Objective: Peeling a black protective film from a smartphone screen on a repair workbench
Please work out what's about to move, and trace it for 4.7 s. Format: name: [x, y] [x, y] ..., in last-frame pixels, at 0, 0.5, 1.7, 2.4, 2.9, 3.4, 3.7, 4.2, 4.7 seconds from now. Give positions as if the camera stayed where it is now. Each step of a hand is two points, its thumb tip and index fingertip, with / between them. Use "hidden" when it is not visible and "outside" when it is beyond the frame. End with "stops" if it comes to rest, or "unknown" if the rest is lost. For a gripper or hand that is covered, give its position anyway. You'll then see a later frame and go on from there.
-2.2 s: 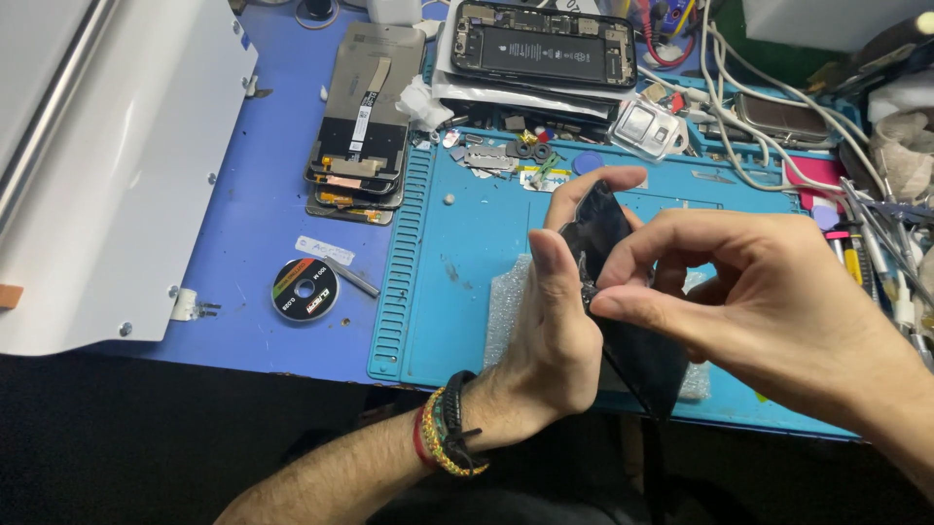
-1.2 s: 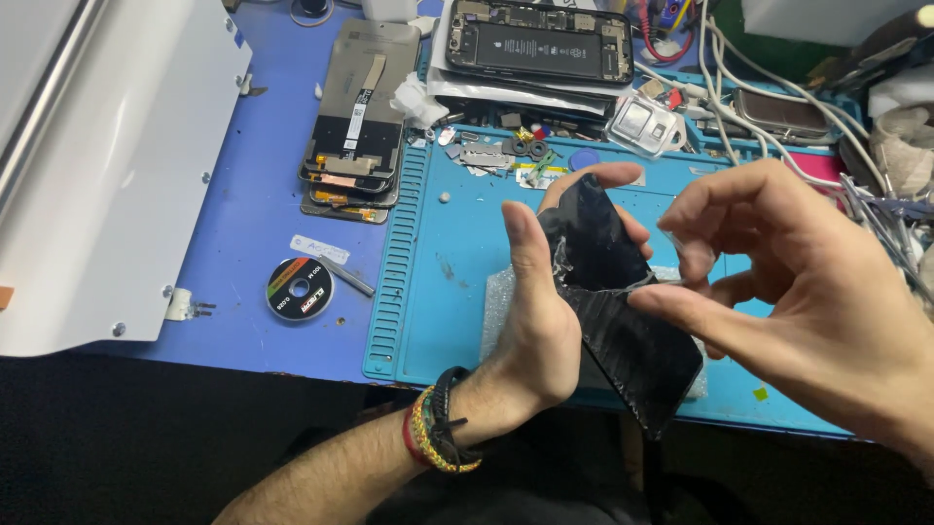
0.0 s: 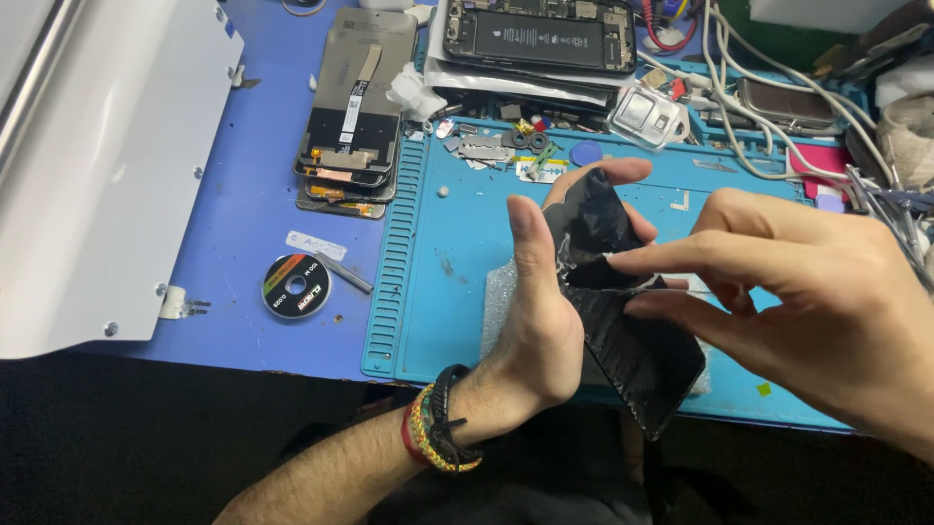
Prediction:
black smartphone screen panel: [622, 302] [622, 301] [624, 303] [622, 312] [625, 320] [625, 315] [631, 318] [642, 307] [657, 318]
left hand: [507, 202]/[640, 174] [509, 204]/[641, 175] [513, 172]/[650, 144] [520, 174]/[670, 160] [540, 185]/[676, 179] [532, 172]/[676, 171] [543, 176]/[693, 186] [551, 177]/[694, 174] [554, 177]/[702, 189]
right hand: [638, 311]/[616, 261] [637, 308]/[640, 283] [732, 222]/[736, 227] [716, 257]/[735, 222] [653, 249]/[644, 239] [785, 232]/[799, 216] [834, 255]/[836, 214] [875, 297]/[889, 314] [858, 299]/[872, 283]

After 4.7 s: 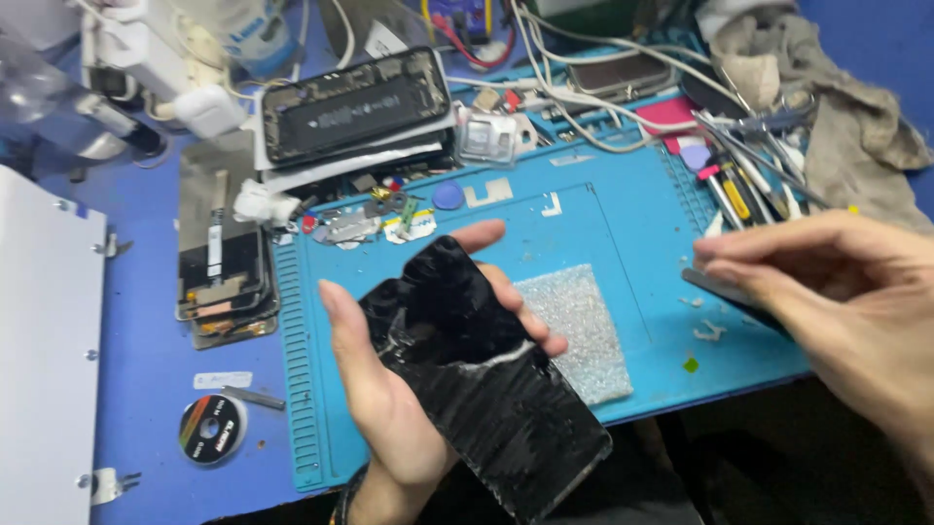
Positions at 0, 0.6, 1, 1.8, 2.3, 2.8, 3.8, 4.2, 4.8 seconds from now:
black smartphone screen panel: [482, 375] [444, 409] [438, 415] [445, 418] [441, 414] [445, 398] [434, 396] stops
left hand: [322, 287]/[495, 228] [319, 314]/[480, 274] [318, 321]/[481, 282] [321, 320]/[483, 283] [312, 321]/[479, 280] [312, 323]/[478, 276] [315, 308]/[476, 278] [311, 317]/[479, 275] [309, 320]/[477, 276]
right hand: [713, 261]/[719, 240] [683, 303]/[688, 282] [669, 303]/[679, 296] [681, 306]/[704, 276] [685, 284]/[659, 253] [675, 297]/[719, 281] unknown

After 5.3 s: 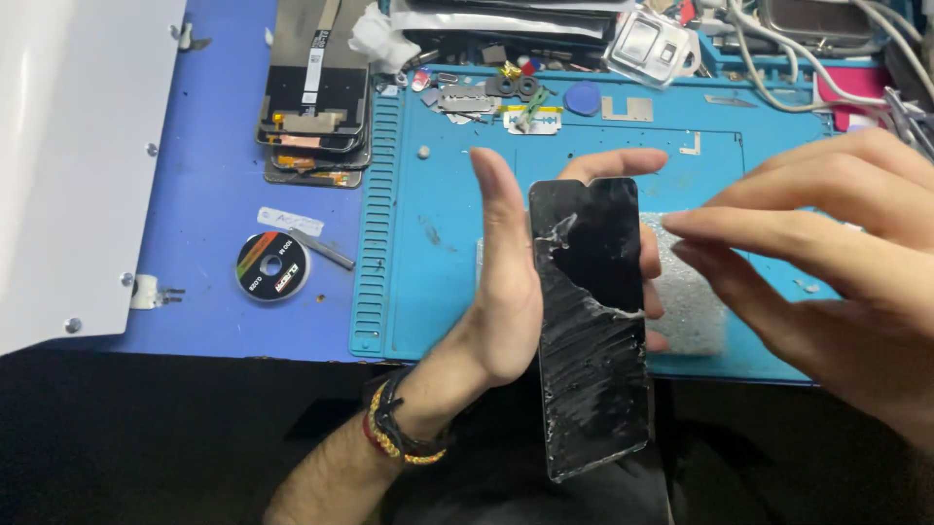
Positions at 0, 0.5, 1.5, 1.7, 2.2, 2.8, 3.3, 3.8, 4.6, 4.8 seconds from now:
left hand: [467, 157]/[663, 162] [486, 153]/[677, 193] [545, 156]/[663, 291] [558, 153]/[655, 286] [564, 158]/[648, 196] [566, 155]/[672, 253] [547, 146]/[621, 177] [536, 145]/[679, 179] [532, 149]/[650, 233] [519, 146]/[661, 170]
right hand: [687, 236]/[675, 217] [617, 227]/[585, 205] [630, 211]/[623, 202] [639, 222]/[628, 206] [642, 215]/[641, 213] [649, 216]/[655, 213] [595, 262]/[652, 241] [608, 232]/[594, 214] [614, 225]/[625, 237] [662, 194]/[661, 208]

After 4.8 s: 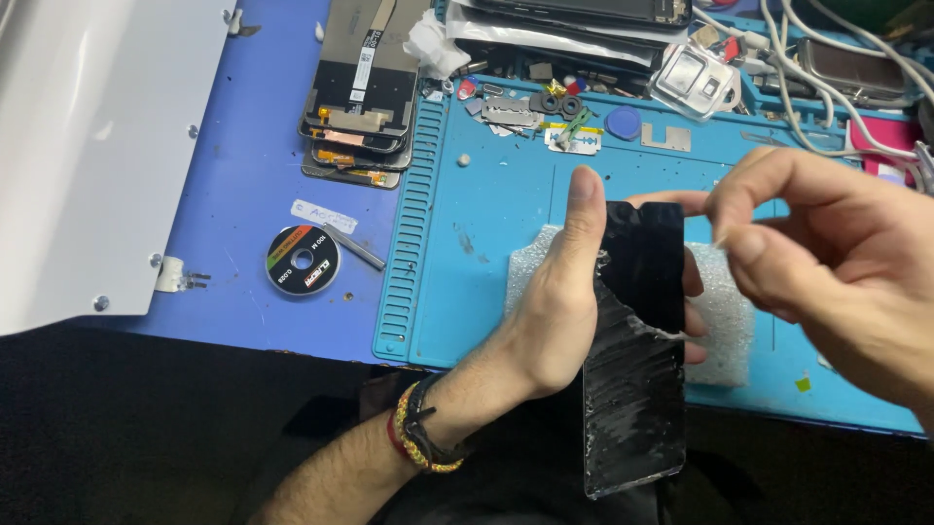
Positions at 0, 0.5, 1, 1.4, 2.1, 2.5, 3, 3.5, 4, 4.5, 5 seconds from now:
black smartphone screen panel: [636, 344] [644, 347] [657, 344] [668, 341] [668, 337] [669, 336] [667, 334] [646, 350] [630, 360] stops
left hand: [584, 170]/[711, 206] [585, 174]/[726, 211] [605, 186]/[742, 221] [612, 185]/[745, 220] [613, 179]/[749, 218] [613, 179]/[749, 218] [608, 178]/[750, 216] [566, 169]/[739, 208] [573, 161]/[733, 213] [588, 162]/[735, 217] [591, 167]/[726, 212]
right hand: [719, 232]/[713, 244] [862, 249]/[903, 287] [919, 358]/[893, 327] [884, 359]/[846, 323] [921, 354]/[855, 304] [859, 348]/[862, 332] [898, 340]/[866, 305] [727, 291]/[708, 261] [625, 286]/[645, 248] [666, 349]/[643, 265] [704, 297]/[656, 247]

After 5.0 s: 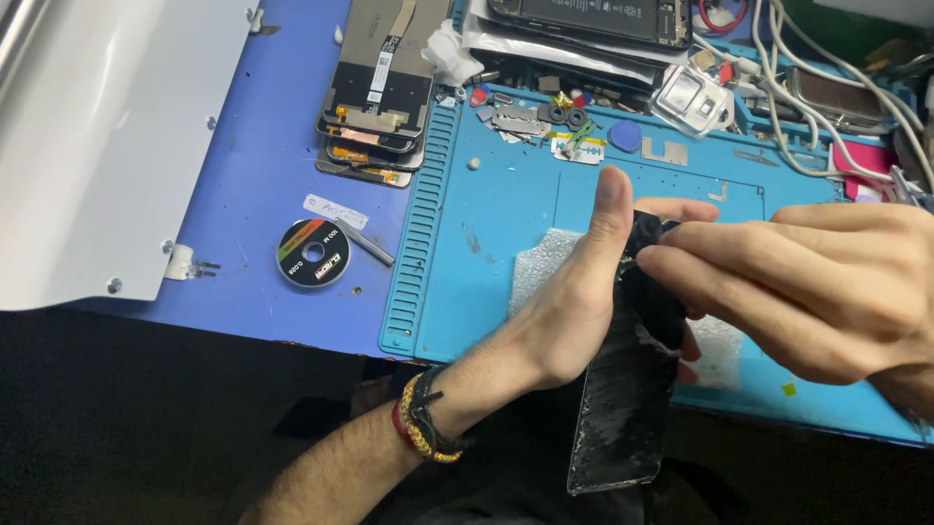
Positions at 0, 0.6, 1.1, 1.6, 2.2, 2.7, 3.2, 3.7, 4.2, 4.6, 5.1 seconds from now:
black smartphone screen panel: [628, 353] [646, 338] [638, 325] [659, 351] [638, 335] [639, 336] [636, 329] [644, 317] [667, 306] stops
left hand: [600, 170]/[718, 220] [562, 203]/[679, 193] [551, 200]/[668, 208] [574, 191]/[695, 227] [556, 176]/[684, 218] [565, 180]/[684, 212] [552, 173]/[686, 208] [560, 179]/[687, 212] [583, 179]/[704, 209] stops
right hand: [698, 295]/[655, 248] [623, 291]/[618, 273] [626, 300]/[645, 303] [620, 285]/[629, 288] [652, 272]/[662, 286] [654, 275]/[654, 278] [643, 275]/[690, 257] [886, 277]/[914, 352] [863, 350]/[881, 351] [866, 324]/[888, 340] [830, 348]/[861, 355]

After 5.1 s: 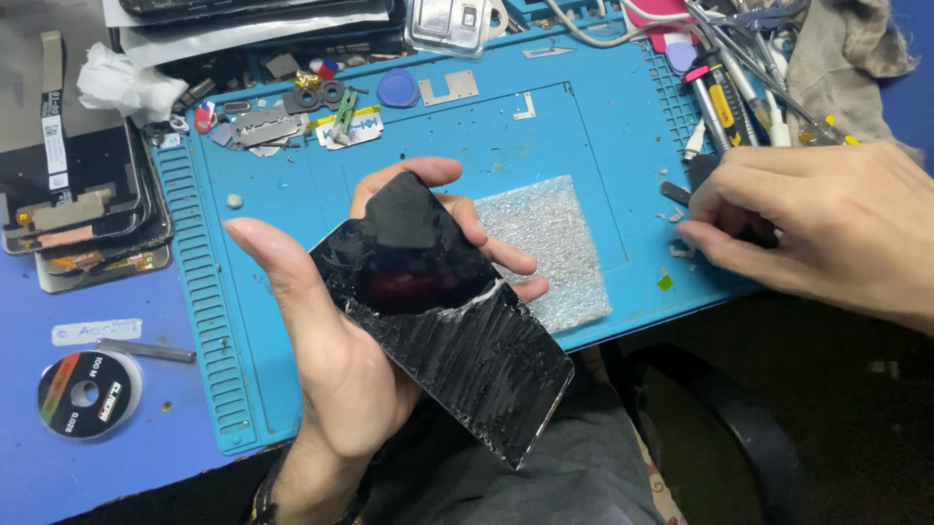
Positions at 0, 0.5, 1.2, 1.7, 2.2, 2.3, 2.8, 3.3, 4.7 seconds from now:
black smartphone screen panel: [438, 315] [435, 317] [425, 362] [426, 365] [418, 376] [419, 377] [429, 373] [414, 339] [427, 345]
left hand: [234, 232]/[450, 172] [229, 231]/[451, 172] [203, 222]/[433, 183] [200, 242]/[451, 174] [165, 252]/[463, 171] [173, 254]/[469, 174] [177, 230]/[448, 160] [269, 187]/[491, 250] [237, 212]/[438, 146]
right hand: [691, 225]/[721, 220] [703, 205]/[738, 214] [378, 271]/[349, 270] [390, 305]/[324, 295] [371, 326]/[329, 278] [362, 332]/[334, 275] [375, 276]/[371, 251] [439, 208]/[428, 206] [341, 236]/[350, 222]

